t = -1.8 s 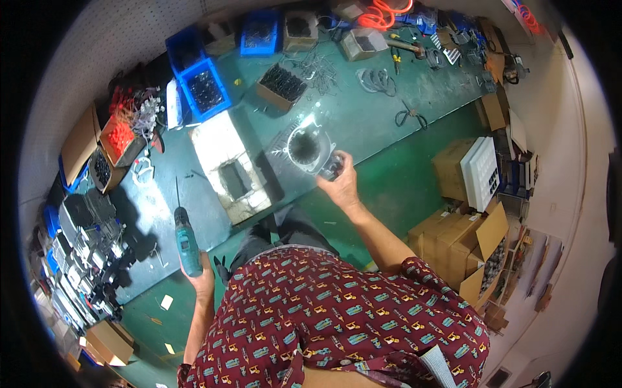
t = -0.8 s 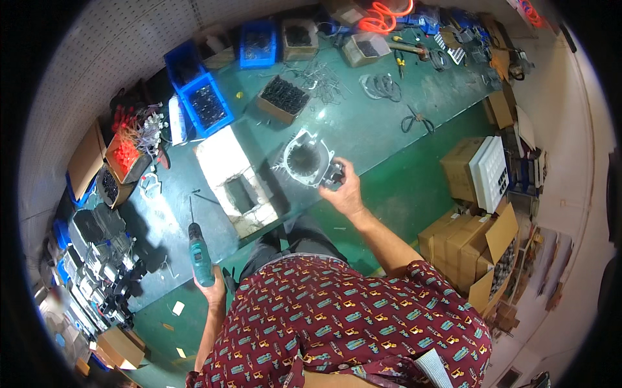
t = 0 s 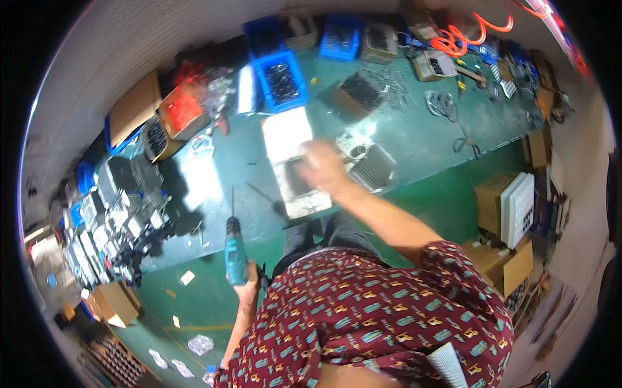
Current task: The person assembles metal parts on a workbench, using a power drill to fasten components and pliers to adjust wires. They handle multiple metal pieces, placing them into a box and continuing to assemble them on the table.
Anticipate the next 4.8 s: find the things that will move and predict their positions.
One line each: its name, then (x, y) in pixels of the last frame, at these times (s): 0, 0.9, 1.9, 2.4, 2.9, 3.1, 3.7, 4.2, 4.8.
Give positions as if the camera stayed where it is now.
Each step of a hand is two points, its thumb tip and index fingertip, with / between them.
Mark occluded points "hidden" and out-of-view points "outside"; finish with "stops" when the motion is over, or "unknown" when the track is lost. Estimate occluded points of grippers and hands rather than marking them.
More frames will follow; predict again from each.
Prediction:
teal cordless drill: (235, 254) (221, 254) (268, 226) (286, 194) (294, 182) (304, 167) (314, 160) (321, 156) (304, 159)
left hand: (250, 262)/(246, 262) (238, 264)/(232, 259) (281, 242)/(276, 234) (295, 213)/(289, 198) (298, 198)/(294, 180) (306, 186)/(300, 166) (317, 183)/(308, 159) (315, 173)/(316, 145) (308, 187)/(286, 151)
right hand: (300, 168)/(301, 144) (290, 176)/(288, 178) (327, 158)/(320, 159) (322, 152)/(315, 150) (320, 150)/(315, 148) (323, 157)/(317, 158) (340, 167)/(353, 146) (345, 166)/(362, 139) (345, 166)/(359, 140)

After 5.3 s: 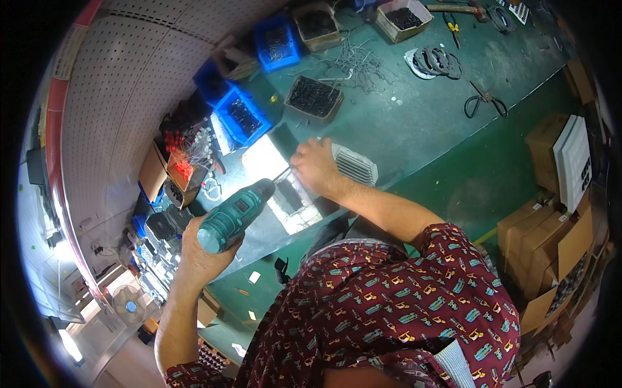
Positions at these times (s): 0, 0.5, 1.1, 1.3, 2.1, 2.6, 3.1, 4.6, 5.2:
teal cordless drill: (234, 216) (216, 221) (216, 219) (216, 215) (222, 216) (228, 239) (231, 257) (259, 221) (262, 217)
left hand: (242, 239)/(225, 218) (232, 240)/(226, 227) (236, 238)/(230, 226) (237, 236)/(231, 224) (241, 236)/(236, 225) (248, 250)/(242, 238) (255, 264)/(250, 247) (266, 228)/(254, 217) (266, 222)/(264, 216)
right hand: (298, 170)/(298, 165) (293, 165)/(293, 161) (307, 144)/(308, 141) (304, 155)/(304, 152) (304, 156)/(302, 150) (306, 152)/(305, 146) (310, 146)/(302, 142) (335, 176)/(338, 173) (335, 189)/(329, 189)

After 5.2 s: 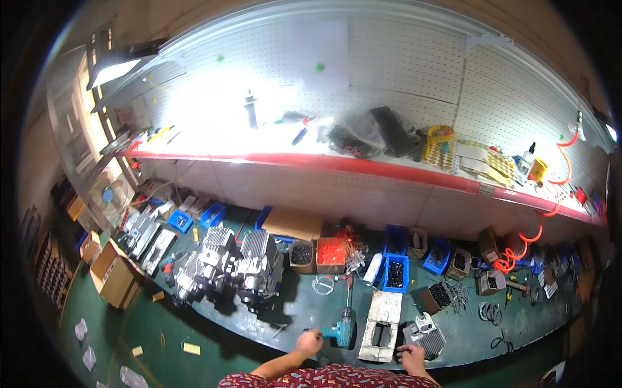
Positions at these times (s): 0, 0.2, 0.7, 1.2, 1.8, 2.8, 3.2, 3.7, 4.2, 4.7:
left hand: (319, 338)/(318, 334) (289, 364)/(285, 363) (277, 377)/(275, 376) (251, 361)/(249, 362) (174, 279)/(172, 280) (210, 222)/(211, 220) (205, 217)/(207, 214) (205, 204)/(206, 201) (230, 209)/(230, 211) (390, 314)/(389, 312)
right hand: (402, 350)/(397, 348) (400, 345)/(394, 347) (393, 347)/(392, 345) (372, 340)/(367, 342) (344, 347)/(344, 347) outside outside (289, 365)/(289, 368) outside outside

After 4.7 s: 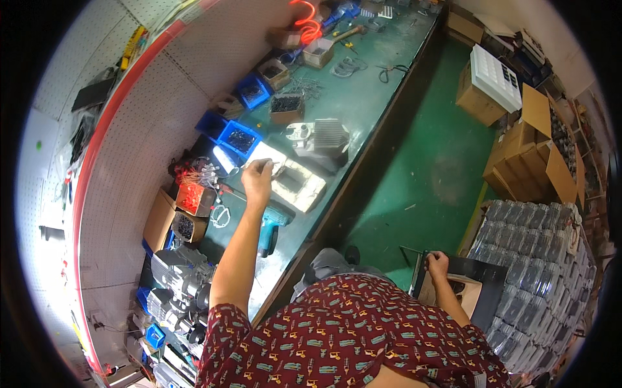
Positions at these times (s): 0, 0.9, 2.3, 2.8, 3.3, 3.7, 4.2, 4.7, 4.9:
left hand: (270, 162)/(269, 162) (287, 149)/(283, 151) (288, 154)/(281, 153) (286, 155)/(282, 156) (286, 154)/(280, 159) (285, 143)/(279, 149) stops
right hand: (429, 254)/(428, 254) (401, 165)/(401, 163) (323, 164)/(310, 136) stops

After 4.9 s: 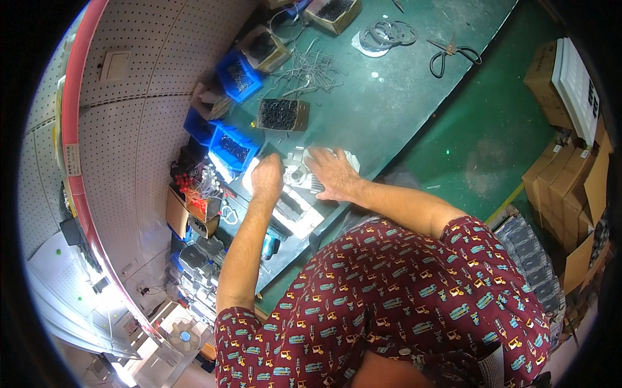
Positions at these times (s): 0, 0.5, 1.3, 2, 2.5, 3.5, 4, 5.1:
finned aluminium housing: (319, 169) (319, 168) (320, 170) (321, 169) (320, 170) (315, 164) (324, 167) (330, 124)
left hand: (281, 164)/(275, 164) (280, 167)/(275, 166) (297, 183)/(291, 184) (300, 184)/(295, 183) (300, 181)/(292, 189) (274, 205)/(277, 213) (312, 193)/(290, 172) (324, 142)/(302, 139)
right hand: (320, 196)/(309, 157) (321, 196)/(309, 158) (323, 195)/(309, 158) (323, 194)/(309, 158) (322, 194)/(308, 158) (331, 191)/(319, 149) (343, 186)/(317, 156) (507, 158)/(509, 154)

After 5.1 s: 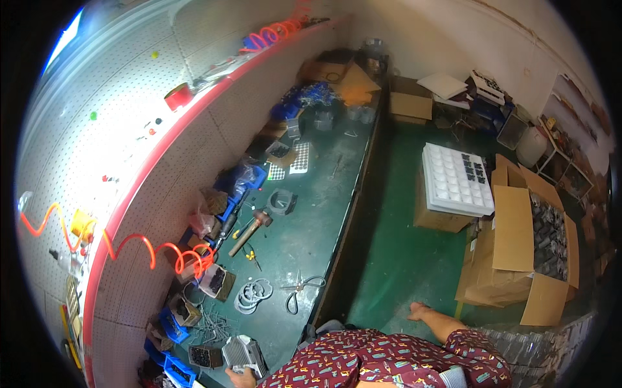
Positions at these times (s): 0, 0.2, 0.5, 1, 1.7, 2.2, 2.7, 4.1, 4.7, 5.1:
yellow-handled long-nose pliers: hidden hidden hidden hidden (276, 135) (275, 135) (295, 127) (300, 387) outside outside
left hand: (244, 368)/(228, 367) (237, 372)/(224, 371) (239, 314)/(232, 315) (341, 195)/(339, 196) (274, 137)/(267, 140) (272, 134)/(269, 138) (302, 135)/(294, 131) (314, 382)/(312, 377) outside outside
right hand: (405, 318)/(409, 311) (399, 302)/(401, 296) (376, 256)/(376, 250) (434, 252)/(437, 254) (442, 184)/(444, 188) (428, 174)/(432, 178) (404, 163)/(406, 165) (273, 367)/(265, 357) (235, 349)/(237, 325) (245, 364)/(231, 353)

